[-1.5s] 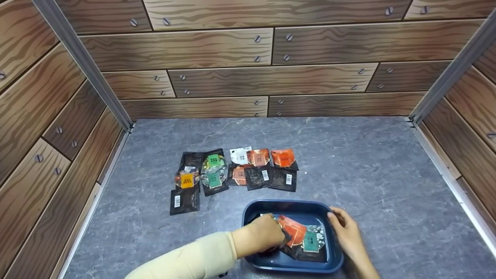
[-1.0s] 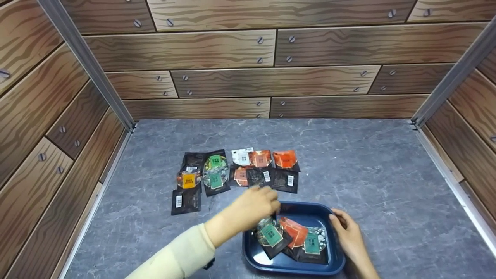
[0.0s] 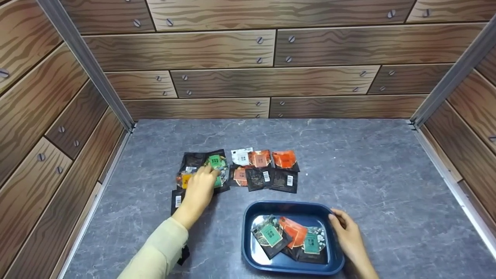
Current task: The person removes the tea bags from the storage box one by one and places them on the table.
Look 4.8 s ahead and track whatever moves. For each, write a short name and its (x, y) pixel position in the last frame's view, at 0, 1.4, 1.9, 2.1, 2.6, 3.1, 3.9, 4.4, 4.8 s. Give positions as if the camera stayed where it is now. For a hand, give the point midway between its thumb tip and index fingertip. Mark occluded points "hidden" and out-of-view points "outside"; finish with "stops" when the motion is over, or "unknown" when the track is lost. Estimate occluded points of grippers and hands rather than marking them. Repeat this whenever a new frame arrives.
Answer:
green-label black tea bag with barcode back: (271, 236) (271, 236) (271, 236) (271, 236) (271, 236) (277, 237) (286, 239) (281, 189) (255, 181)
left hand: (225, 179) (243, 199) (281, 202) (294, 212) (293, 225) unknown

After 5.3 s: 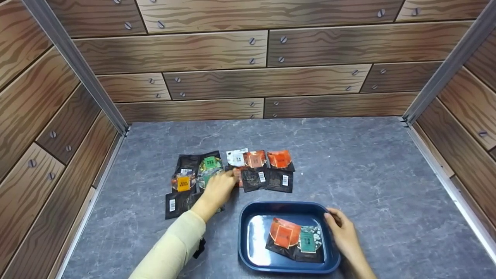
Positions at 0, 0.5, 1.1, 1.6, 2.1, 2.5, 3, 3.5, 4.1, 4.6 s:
green-label black tea bag with barcode back: (231, 174) (235, 198) (231, 197) (227, 196) stops
red and black tea bag: (284, 236) (284, 236) (284, 236) (284, 236) (286, 241) (287, 232) (288, 220) (238, 200) (182, 217) (175, 225)
left hand: (242, 184) (240, 203) (274, 197) (303, 222) (296, 230) unknown

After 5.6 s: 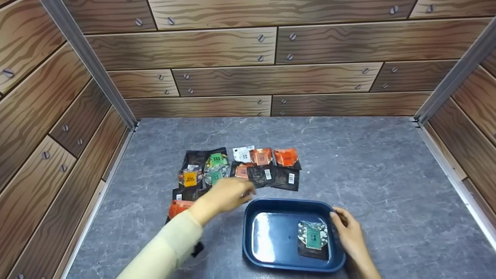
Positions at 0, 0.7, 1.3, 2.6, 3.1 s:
teal-label tea bag with white flowers: (313, 239) (313, 239) (318, 244) (284, 209) (227, 194)
left hand: (261, 198) (314, 228) (323, 233) (294, 200) (233, 185)

